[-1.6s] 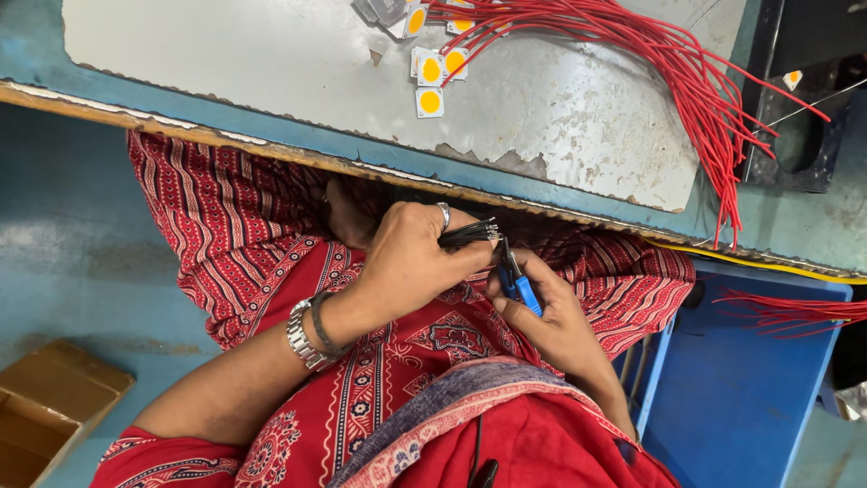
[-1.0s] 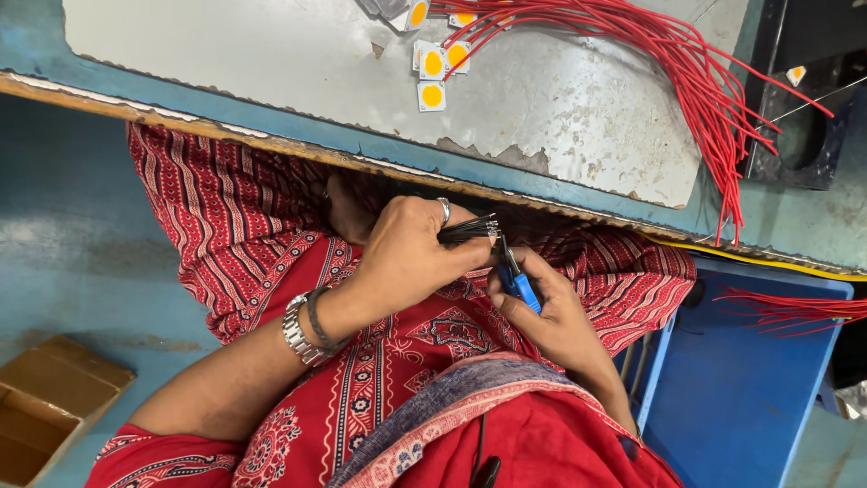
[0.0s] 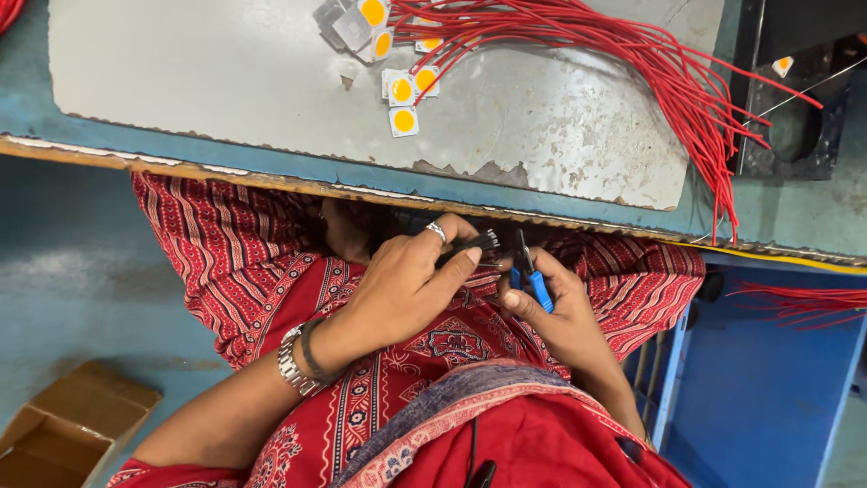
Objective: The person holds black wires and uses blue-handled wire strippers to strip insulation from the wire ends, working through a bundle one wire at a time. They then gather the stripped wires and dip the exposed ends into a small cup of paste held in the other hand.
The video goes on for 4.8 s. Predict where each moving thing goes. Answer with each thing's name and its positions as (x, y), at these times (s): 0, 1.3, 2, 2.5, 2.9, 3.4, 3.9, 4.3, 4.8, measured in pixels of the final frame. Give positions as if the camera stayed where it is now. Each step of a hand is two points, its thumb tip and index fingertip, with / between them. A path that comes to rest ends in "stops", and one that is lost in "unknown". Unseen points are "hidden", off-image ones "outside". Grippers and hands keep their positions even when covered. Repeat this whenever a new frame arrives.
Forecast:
bundle of black wires: (474, 245) (463, 243) (465, 246) (471, 244) (459, 240) (447, 234) stops
blue-handled wire stripper: (527, 271) (512, 276) (529, 284) (523, 289) (510, 284) (503, 283) (503, 283) (500, 282) (495, 285)
left hand: (471, 250)/(468, 240) (469, 255)/(473, 241) (469, 256)/(469, 241) (475, 256)/(476, 234) (467, 256)/(471, 248) (453, 247)/(463, 243) (449, 246)/(449, 245) stops
right hand: (503, 295)/(501, 268) (497, 309)/(490, 284) (516, 326)/(504, 283) (505, 330)/(496, 285) (491, 324)/(482, 279) (485, 321)/(475, 281) (483, 319)/(474, 279) (480, 317)/(471, 277) (477, 322)/(467, 282)

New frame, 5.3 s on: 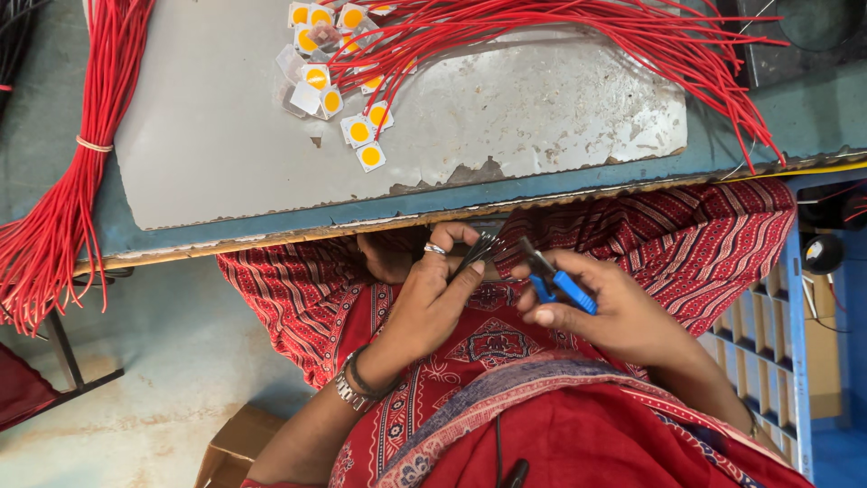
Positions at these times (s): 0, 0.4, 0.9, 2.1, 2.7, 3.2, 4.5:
blue-handled wire stripper: (547, 274) (556, 283) (560, 286) (544, 282) (544, 284) (549, 280) (549, 276)
left hand: (480, 263)/(475, 241) (478, 256)/(478, 250) (490, 264)/(489, 260) (500, 264)/(498, 247) (496, 269)/(497, 251) (497, 267)/(499, 252) (502, 259)/(505, 239)
right hand: (537, 316)/(520, 277) (546, 329)/(525, 288) (551, 328)/(529, 288) (534, 319)/(518, 280) (531, 321)/(523, 281) (530, 311)/(536, 292) (540, 317)/(533, 287)

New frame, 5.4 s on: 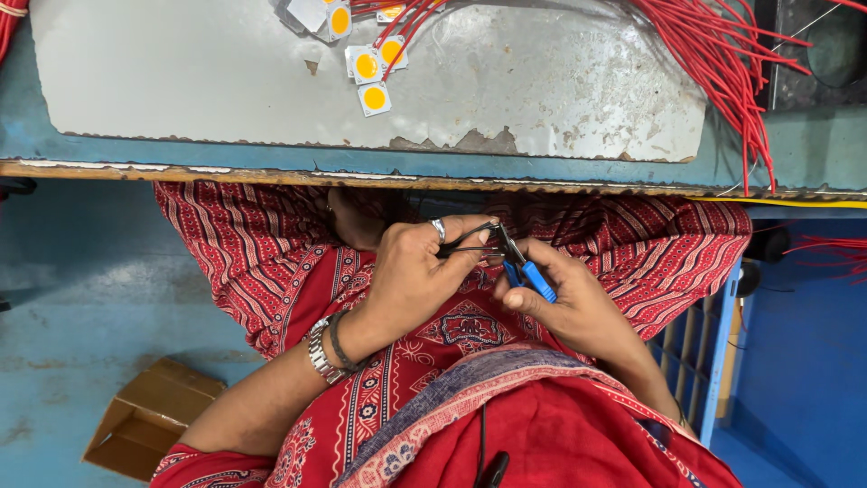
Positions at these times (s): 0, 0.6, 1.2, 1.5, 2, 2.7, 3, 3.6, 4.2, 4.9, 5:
bundle of black wires: (465, 239) (476, 230) (479, 225) (476, 224) (466, 240) (462, 252) (462, 250) (460, 251) (461, 232) (451, 228) (449, 227)
blue-handled wire stripper: (519, 263) (564, 254) (564, 267) (559, 267) (522, 266) (523, 269) (523, 268) (526, 268) (556, 251) (525, 261) (524, 261)
left hand: (478, 238)/(486, 218) (477, 240)/(479, 208) (483, 232)/(481, 215) (477, 233)/(476, 218) (480, 239)/(479, 225) (485, 244)/(490, 227) (483, 244)/(489, 227) (482, 244)/(486, 230) (467, 238)/(471, 211) (463, 239)/(465, 242) (465, 238)/(466, 241)
right hand: (501, 295)/(501, 277) (547, 288)/(539, 256) (547, 310)/(537, 271) (540, 312)/(531, 271) (510, 303)/(496, 268) (509, 311)/(509, 285) (509, 311)/(509, 282) (503, 312)/(517, 282) (536, 291)/(528, 253) (511, 304)/(503, 267) (511, 307)/(503, 268)

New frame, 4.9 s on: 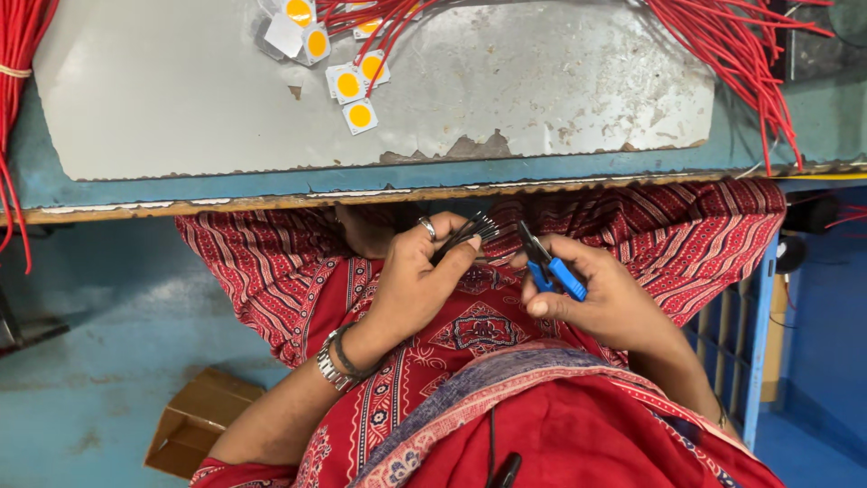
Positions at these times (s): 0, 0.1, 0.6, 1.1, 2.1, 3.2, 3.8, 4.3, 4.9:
left hand: (475, 244)/(479, 245) (478, 243)/(479, 245) (478, 235)/(484, 241) (479, 234)/(482, 245) (486, 240)/(471, 266) (485, 239)/(474, 264) (489, 246)/(479, 268) (484, 248)/(488, 252) (485, 248)/(494, 245)
right hand: (530, 306)/(520, 268) (530, 308)/(520, 268) (520, 311)/(508, 271) (515, 309)/(505, 270) (513, 320)/(510, 281) (518, 315)/(505, 275) (520, 304)/(511, 279) (529, 302)/(518, 269) (517, 313)/(506, 269)

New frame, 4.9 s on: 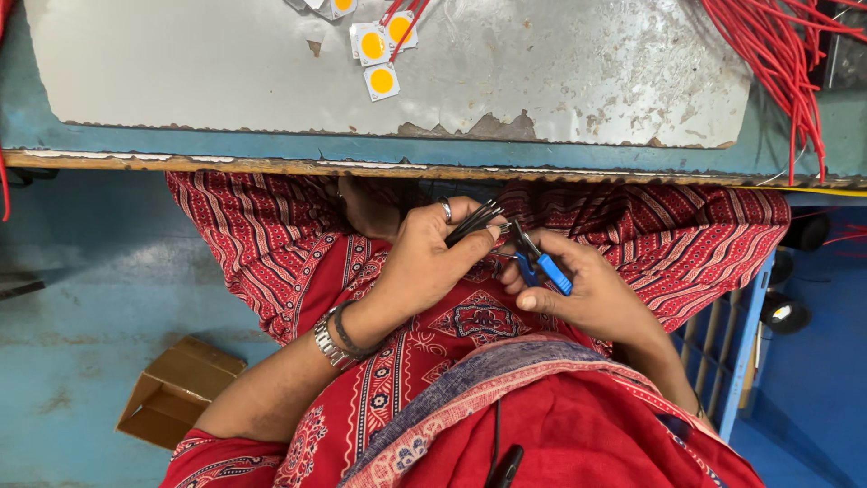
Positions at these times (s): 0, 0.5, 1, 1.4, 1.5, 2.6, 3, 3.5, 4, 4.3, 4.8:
bundle of black wires: (473, 221) (473, 220) (473, 220) (476, 226) (478, 227) (486, 226) (508, 223) (508, 223) (496, 225) stops
blue-handled wire stripper: (534, 258) (534, 255) (532, 254) (566, 240) (570, 237) (564, 218) (594, 238) (591, 240) (559, 264) (550, 257) (550, 257)
left hand: (491, 233)/(499, 230) (491, 231)/(497, 231) (491, 234)/(497, 231) (489, 239)/(495, 218) (490, 242)/(495, 220) (489, 245)/(493, 232) (499, 236)/(508, 222) (508, 233)/(505, 219) (505, 229)/(495, 222) (505, 228)/(496, 221) (504, 231)/(506, 211)
right hand: (516, 300)/(508, 256) (513, 302)/(515, 264) (506, 295)/(513, 265) (541, 276)/(538, 245) (548, 273)/(545, 240) (542, 241)/(552, 221) (570, 264)/(565, 229) (569, 266)/(563, 230) (547, 294)/(533, 268) (536, 285)/(524, 261) (536, 286)/(524, 259)

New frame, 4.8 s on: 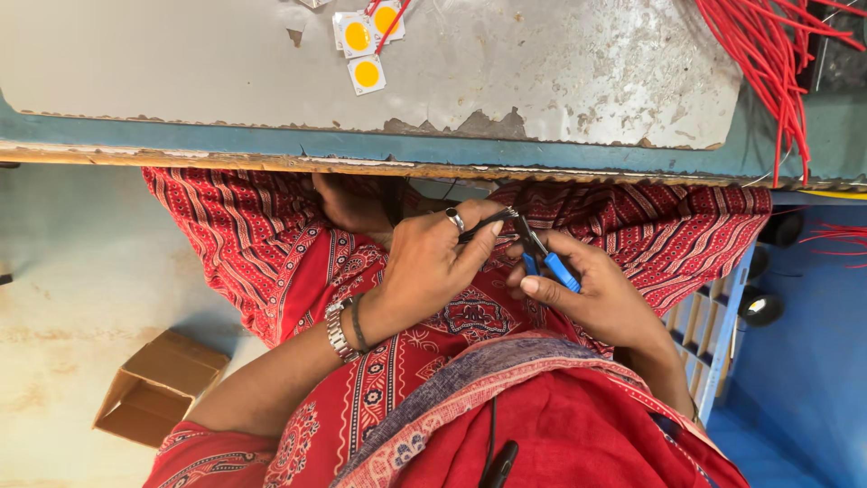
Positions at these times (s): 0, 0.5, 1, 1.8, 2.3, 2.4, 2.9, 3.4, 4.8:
bundle of black wires: (485, 222) (502, 234) (475, 234) (479, 234) (478, 234) (478, 234) (479, 233) (475, 234) (468, 228)
blue-handled wire stripper: (539, 253) (536, 260) (525, 257) (520, 257) (520, 256) (520, 256) (520, 255) (513, 252) (552, 248)
left hand: (494, 228)/(496, 207) (490, 252)/(500, 222) (486, 237)/(486, 220) (478, 242)/(481, 220) (477, 242)/(483, 218) (477, 242)/(483, 218) (478, 243)/(485, 219) (477, 239)/(479, 222) (478, 232)/(478, 222)
right hand: (525, 282)/(514, 255) (523, 292)/(509, 259) (505, 292)/(496, 255) (500, 295)/(493, 259) (499, 294)/(496, 259) (499, 294)/(496, 259) (499, 293)/(497, 259) (494, 284)/(491, 260) (536, 274)/(524, 246)

